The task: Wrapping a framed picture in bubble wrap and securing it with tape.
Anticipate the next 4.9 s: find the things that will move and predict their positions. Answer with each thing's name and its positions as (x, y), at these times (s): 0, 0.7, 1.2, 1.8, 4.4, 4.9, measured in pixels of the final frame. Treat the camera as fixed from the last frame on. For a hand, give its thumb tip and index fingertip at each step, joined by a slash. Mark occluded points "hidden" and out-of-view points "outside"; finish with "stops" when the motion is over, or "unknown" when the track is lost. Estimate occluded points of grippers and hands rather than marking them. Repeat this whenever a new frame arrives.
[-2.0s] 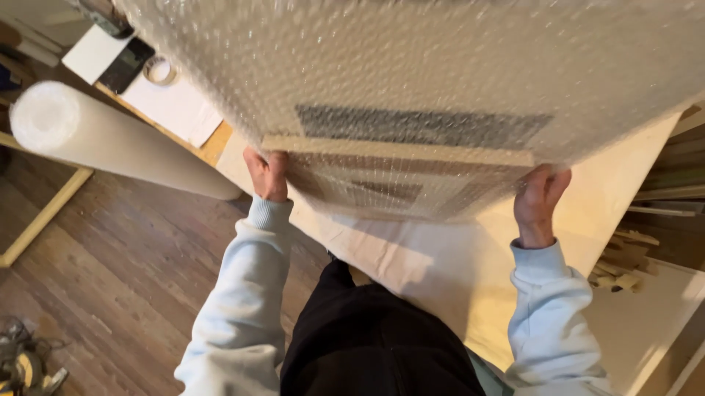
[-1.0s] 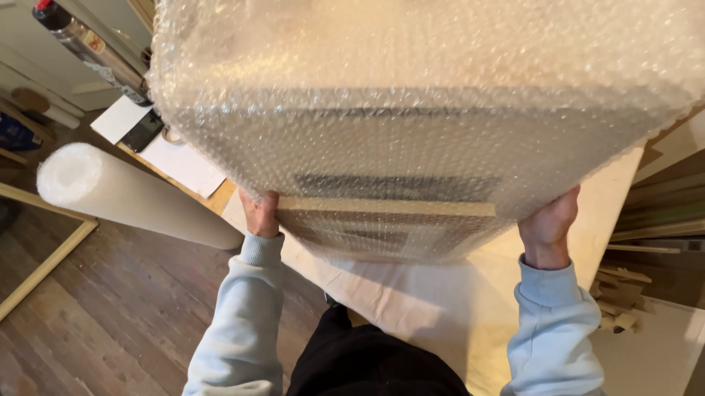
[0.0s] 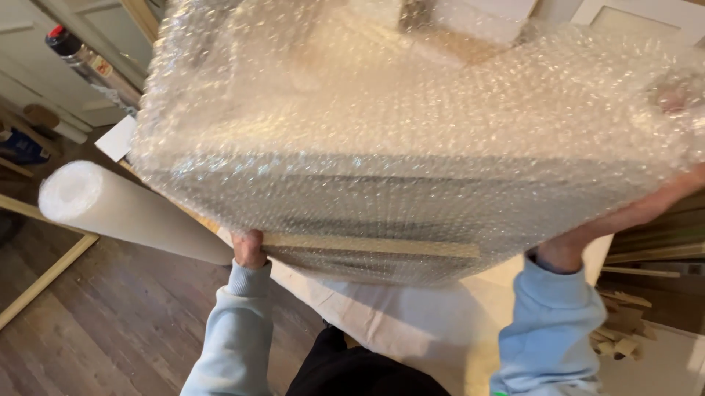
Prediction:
bubble-wrapped framed pictures: (386, 209) (394, 201) (417, 228) (419, 220) (396, 185) (392, 177)
left hand: (257, 229)/(257, 206) (266, 213)/(260, 182) (238, 132)/(261, 101) (172, 77)/(198, 74) (174, 114)/(210, 103) (162, 165)/(198, 113)
right hand: (618, 180)/(698, 152) (593, 184)/(623, 171) (605, 141)/(621, 133) (676, 127)/(650, 119) outside/(650, 56) (685, 78)/(670, 45)

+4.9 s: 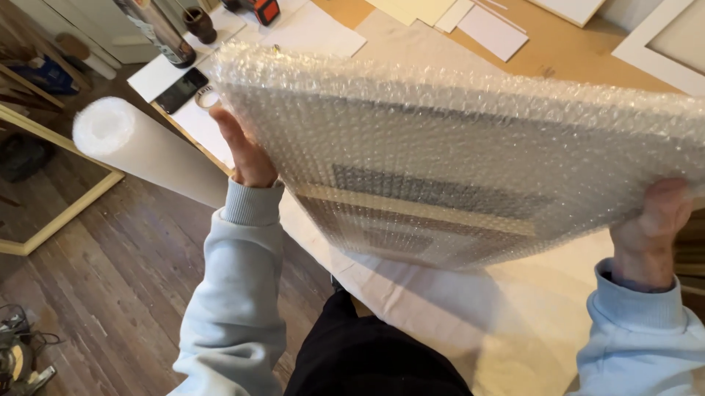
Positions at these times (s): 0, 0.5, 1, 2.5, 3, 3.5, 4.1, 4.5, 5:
bubble-wrapped framed pictures: (430, 189) (443, 181) (437, 187) (421, 226) (392, 228) (364, 227) (312, 186) (346, 205) (396, 242)
left hand: (222, 118)/(260, 78) (252, 128)/(267, 96) (293, 162)/(290, 137) (326, 181)/(343, 194) (299, 224)/(319, 229) (279, 236)/(301, 238) (214, 197)/(229, 187) (248, 222)/(260, 224) (312, 255)/(333, 259)
right hand: (692, 174)/(683, 144) (674, 203)/(668, 167) (671, 216)/(659, 167) (545, 131)/(523, 145) unknown

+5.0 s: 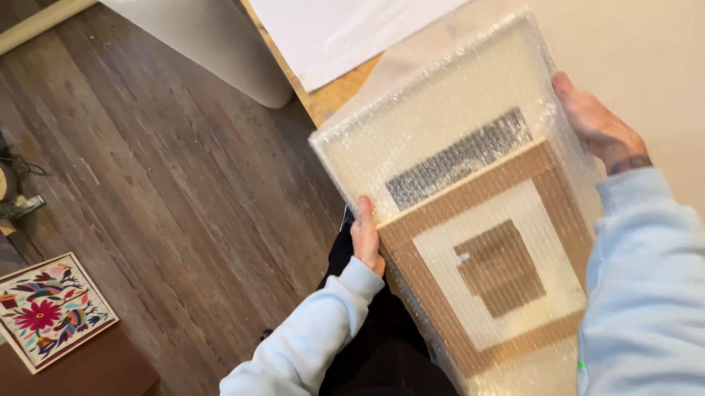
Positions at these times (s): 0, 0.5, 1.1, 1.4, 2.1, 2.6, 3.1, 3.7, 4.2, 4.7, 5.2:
bubble-wrapped framed pictures: (468, 204) (465, 214) (481, 219) (491, 197) (557, 193) (541, 188) (499, 177) (573, 138) (535, 161) (550, 186) (543, 207)
left hand: (360, 201)/(380, 203) (359, 209)/(372, 215) (358, 205)/(365, 232) (383, 192)/(365, 227) (648, 162)/(663, 132) (447, 61)/(432, 52) (426, 48)/(432, 66) outside outside (626, 31)/(591, 32) (671, 72)/(585, 68)
right hand: (559, 76)/(543, 96) (551, 83)/(549, 129) (550, 86)/(566, 94) (572, 194)/(590, 176) outside (633, 84)/(652, 74) (602, 19)/(577, 53) (641, 7)/(618, 40) (608, 22)/(591, 58) (638, 68)/(616, 98) (664, 206)/(631, 201)

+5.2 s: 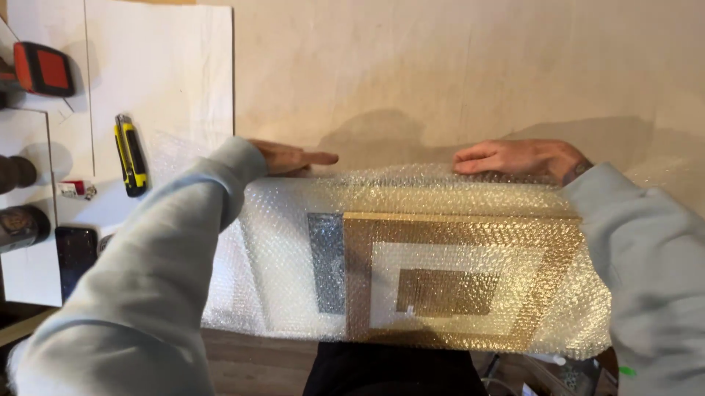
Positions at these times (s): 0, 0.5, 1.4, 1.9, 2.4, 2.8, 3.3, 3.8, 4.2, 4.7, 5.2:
bubble-wrapped framed pictures: (397, 264) (402, 268) (409, 269) (409, 267) (406, 275) (402, 275) (402, 275) (399, 265) (405, 262) (409, 263) (403, 266)
left hand: (340, 155)/(321, 163) (394, 157)/(385, 158) (412, 170)/(391, 167) (407, 166)/(387, 170) (395, 155)/(379, 155) (346, 151)/(337, 158) (352, 179)/(340, 182) (410, 185)/(402, 179) (405, 188)/(394, 186) (407, 188)/(396, 185) (300, 187)/(294, 166)
right hand: (466, 165)/(460, 161) (471, 166)/(470, 168) (471, 172)/(465, 171) (487, 151)/(489, 136) (477, 167)/(481, 166) (473, 165)/(478, 162) (476, 188)/(480, 187) (480, 197)/(483, 189) (579, 190)/(565, 185) (577, 193)/(560, 180) (557, 198)/(549, 186)

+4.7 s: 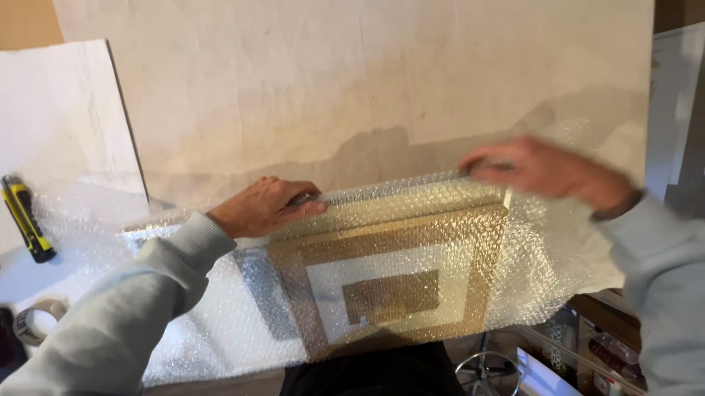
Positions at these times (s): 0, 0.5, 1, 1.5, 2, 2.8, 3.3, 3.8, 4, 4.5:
bubble-wrapped framed pictures: (342, 280) (345, 279) (349, 273) (348, 271) (346, 268) (340, 269) (337, 273) (373, 269) (394, 271) (483, 256)
left hand: (320, 206)/(315, 201) (208, 231)/(202, 207) (175, 234)/(187, 205) (173, 220)/(176, 202) (174, 207)/(172, 191) (333, 177)/(334, 144) (437, 160)/(442, 145) (491, 159)/(478, 137) (510, 135)/(495, 132) (492, 148)/(495, 151)
right hand: (485, 172)/(470, 160) (481, 171)/(473, 160) (502, 197)/(493, 163) (498, 177)/(498, 170) (478, 164)/(481, 159) (490, 174)/(507, 150) (551, 155)/(554, 143) (544, 172)/(526, 167) (539, 187)/(538, 177) (564, 323)/(550, 286)

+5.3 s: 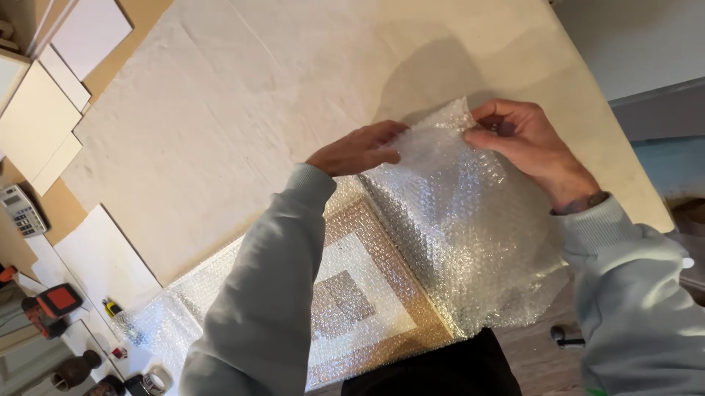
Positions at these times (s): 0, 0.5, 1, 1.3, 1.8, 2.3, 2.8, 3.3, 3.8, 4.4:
bubble-wrapped framed pictures: (317, 297) (316, 299) (314, 305) (313, 304) (286, 303) (308, 281) (321, 275) (320, 279) (331, 287) (339, 273)
left hand: (397, 159)/(402, 126) (377, 162)/(374, 127) (365, 175)/(374, 153) (363, 173)/(378, 151) (348, 216)/(340, 195) (349, 167)/(357, 147) (346, 169)/(353, 146) (338, 166)/(345, 144) (378, 238)/(392, 217) (391, 267)/(388, 215)
right hand: (470, 139)/(464, 121) (462, 126)/(463, 103) (449, 170)/(452, 96) (438, 160)/(436, 109) (384, 183)/(410, 187) (334, 215)/(330, 196) (431, 279)/(430, 238) (398, 312)/(392, 285) (410, 318)/(404, 288) (450, 267)/(478, 245)

